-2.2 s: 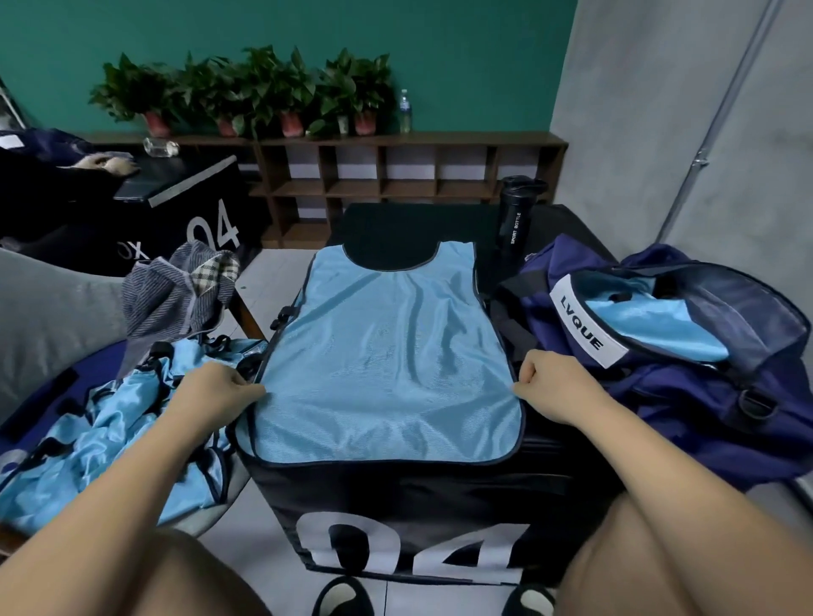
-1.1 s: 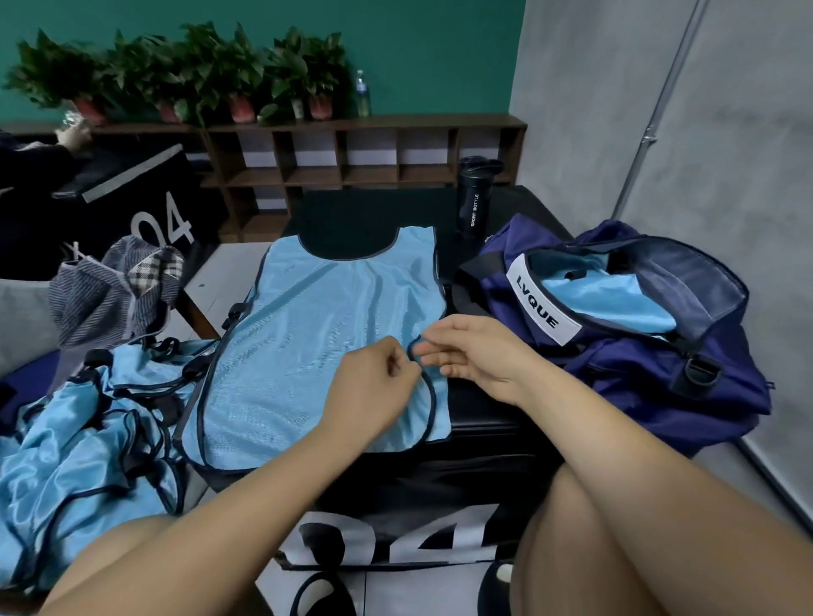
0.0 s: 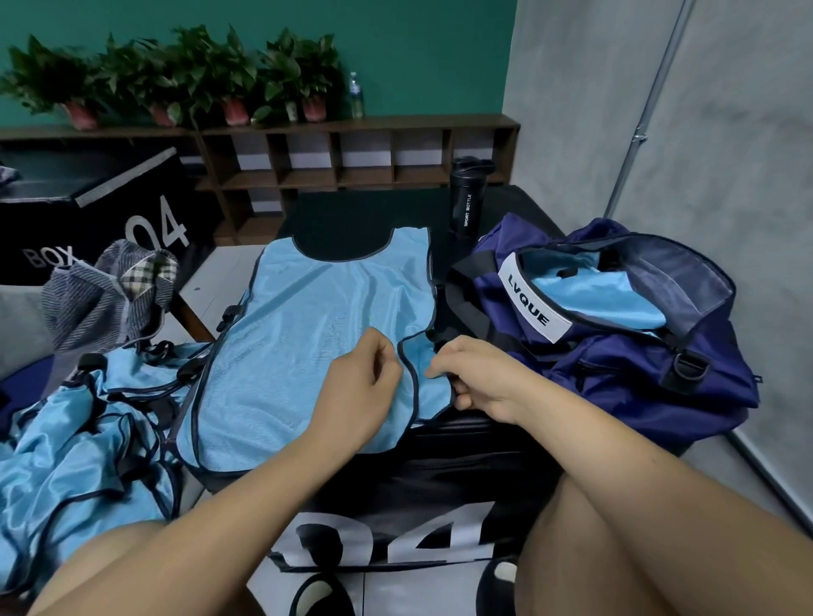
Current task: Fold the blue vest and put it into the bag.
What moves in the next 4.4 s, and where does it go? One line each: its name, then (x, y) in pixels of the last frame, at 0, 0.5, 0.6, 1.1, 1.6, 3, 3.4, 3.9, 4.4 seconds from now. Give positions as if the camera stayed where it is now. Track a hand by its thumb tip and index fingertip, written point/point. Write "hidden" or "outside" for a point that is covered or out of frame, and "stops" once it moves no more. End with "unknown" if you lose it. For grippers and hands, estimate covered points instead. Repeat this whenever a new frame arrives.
light blue vest with black trim: (320, 349) (321, 350) (321, 351) (323, 351) (337, 351) (340, 348) (338, 358) stops
left hand: (389, 363)/(389, 366) (440, 396)/(428, 382) (437, 399)/(426, 380) (414, 395)/(420, 392) (238, 373)/(241, 381) (178, 433)/(162, 449) (188, 402)/(167, 399) (283, 335)/(271, 312) (282, 302)/(278, 295)
right hand: (429, 375)/(441, 364) (435, 369)/(432, 352) (434, 370)/(432, 357) (434, 346)/(436, 365) (441, 387)/(460, 379) (479, 399)/(489, 413) (466, 379)/(490, 381) (414, 321)/(425, 321) (389, 293)/(402, 281)

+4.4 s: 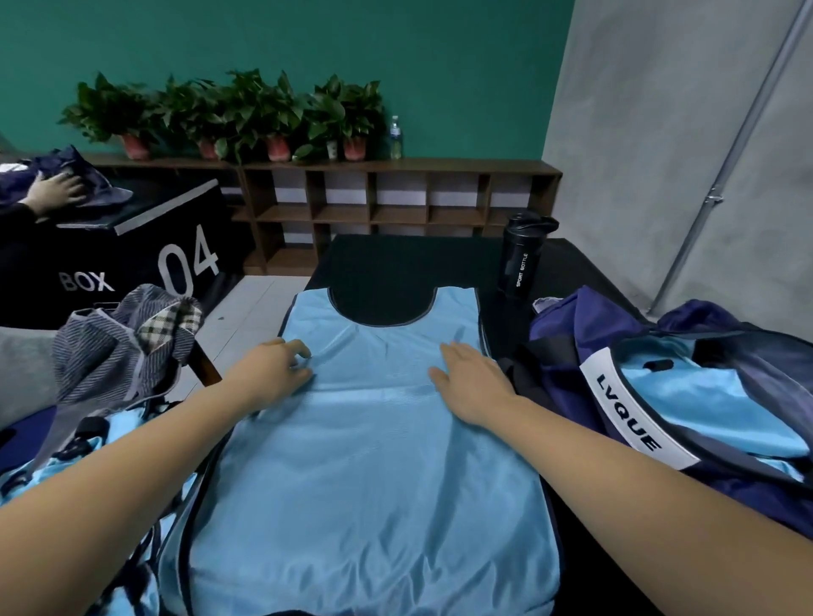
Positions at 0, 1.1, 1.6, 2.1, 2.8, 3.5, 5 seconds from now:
light blue vest with black trim: (375, 445) (378, 422) (383, 419) (385, 405) (378, 378) (374, 444) (368, 443)
left hand: (311, 368)/(306, 357) (314, 296)/(311, 288) (326, 295)/(320, 289) (301, 221)/(305, 210) (253, 204)/(245, 200) (230, 418)/(227, 421) (231, 444)/(196, 449)
right hand: (434, 366)/(448, 350) (455, 290)/(456, 288) (467, 292)/(467, 289) (492, 216)/(483, 213) (502, 204)/(501, 201) (542, 432)/(555, 427) (521, 471)/(509, 467)

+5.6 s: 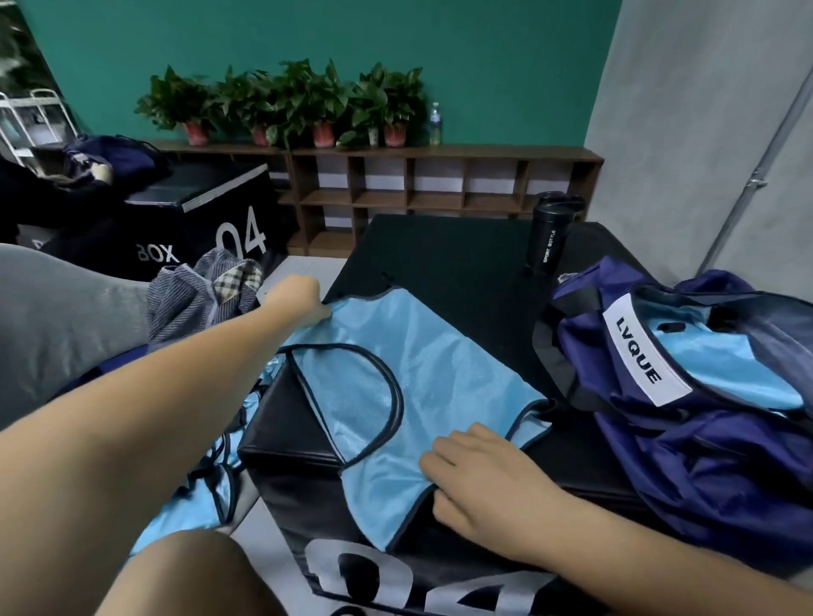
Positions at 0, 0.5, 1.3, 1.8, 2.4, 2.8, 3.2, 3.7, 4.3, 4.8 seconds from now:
light blue vest with black trim: (406, 394) (435, 387) (444, 383) (432, 388) (431, 373) (423, 368) (436, 364) (442, 404) (437, 376) (435, 377)
left hand: (323, 309)/(303, 312) (381, 298)/(370, 293) (459, 422)/(451, 406) (446, 515)/(459, 467) (409, 444)/(405, 425) (461, 450)/(451, 424) (390, 412)/(386, 399) (372, 397)/(378, 390) (377, 334)/(373, 330) (366, 319)/(357, 305)
right hand: (444, 493)/(450, 485) (415, 501)/(426, 482) (508, 485)/(514, 462) (515, 472)/(527, 467) (528, 440)/(537, 435) (506, 426)/(506, 417) (533, 424)/(536, 412) (528, 389)/(535, 389) (505, 332)/(520, 305) (507, 325)/(513, 308)

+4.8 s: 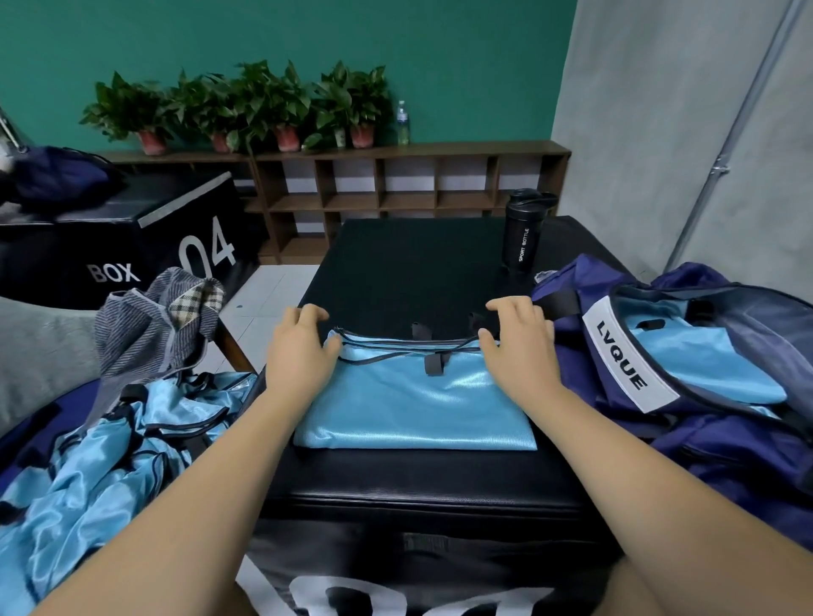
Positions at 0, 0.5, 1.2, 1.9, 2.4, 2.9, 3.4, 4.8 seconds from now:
light blue vest with black trim: (414, 394) (420, 395) (406, 394) (371, 391) (407, 390) (419, 382) (419, 385) (422, 376)
left hand: (337, 336)/(326, 322) (397, 380)/(398, 360) (335, 354)/(308, 354) (285, 365)/(271, 372) (380, 344)/(375, 339) (468, 383)/(465, 364) (407, 409)/(413, 403) (409, 418)/(399, 415)
right hand: (485, 334)/(491, 315) (463, 378)/(450, 355) (466, 364)/(473, 320) (476, 374)/(474, 379) (469, 384)/(462, 383) (465, 364)/(468, 376) (448, 389)/(430, 389) (438, 443)/(440, 407)

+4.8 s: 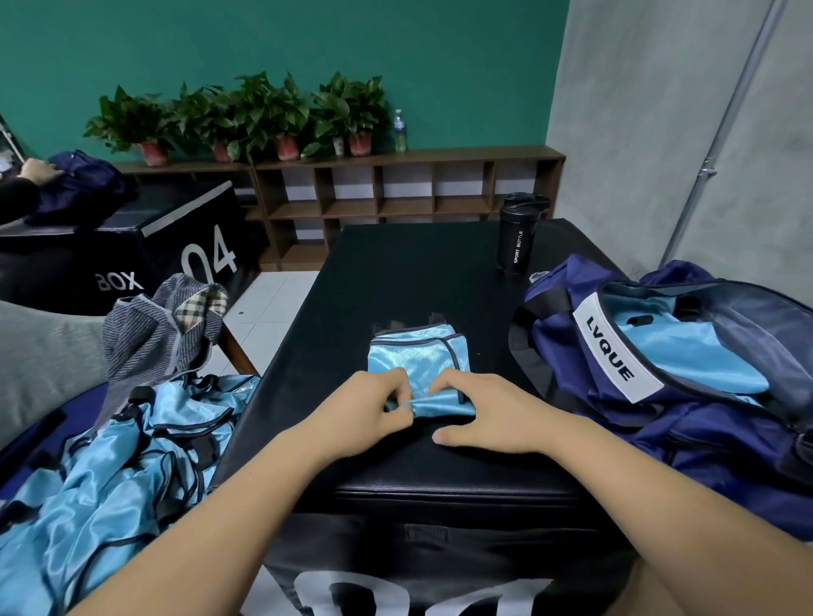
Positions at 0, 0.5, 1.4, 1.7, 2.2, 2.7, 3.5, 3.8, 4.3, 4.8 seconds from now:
light blue vest with black trim: (420, 372) (433, 380) (432, 398) (431, 396) (455, 394) (686, 344) outside (780, 358) (762, 373) (759, 390)
purple LVQUE duffel bag: (681, 387) (681, 387) (681, 387) (681, 387) (681, 387) (681, 387) (695, 415) (722, 417) (746, 419) (710, 421)
left hand: (408, 412)/(399, 410) (405, 368)/(397, 361) (400, 375)/(378, 393) (404, 363)/(388, 383) (434, 340)/(423, 357) (644, 277)/(617, 283) (700, 389)/(702, 404) (717, 385)/(699, 395) (747, 393)/(734, 400) (736, 395)/(723, 371)
right hand: (436, 435)/(438, 402) (464, 353)/(495, 368) (465, 360)/(478, 359) (464, 364)/(469, 357) (441, 348)/(442, 312) (677, 309)/(655, 278) (782, 310)/(763, 282) (734, 342)/(710, 319) (703, 360)/(672, 363) (739, 339)/(728, 325)

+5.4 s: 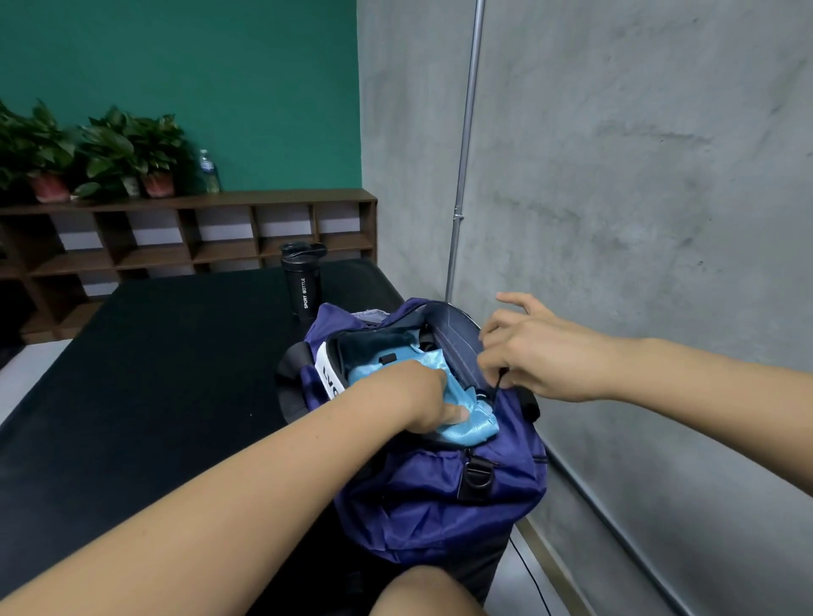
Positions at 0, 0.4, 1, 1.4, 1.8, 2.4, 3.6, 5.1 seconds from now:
light blue vest with black trim: (455, 404) (435, 389) (419, 397) (419, 397) (419, 397) hidden hidden hidden
purple LVQUE duffel bag: (432, 434) (432, 427) (437, 427) (401, 370) stops
left hand: (467, 409)/(436, 389) (478, 439)/(449, 401) (310, 365)/(317, 360) (100, 488)/(106, 486) outside outside unknown
right hand: (510, 381)/(503, 381) (507, 367)/(505, 366) (406, 353)/(382, 367) (169, 456)/(138, 463) (52, 549)/(18, 561) (4, 586)/outside outside unknown

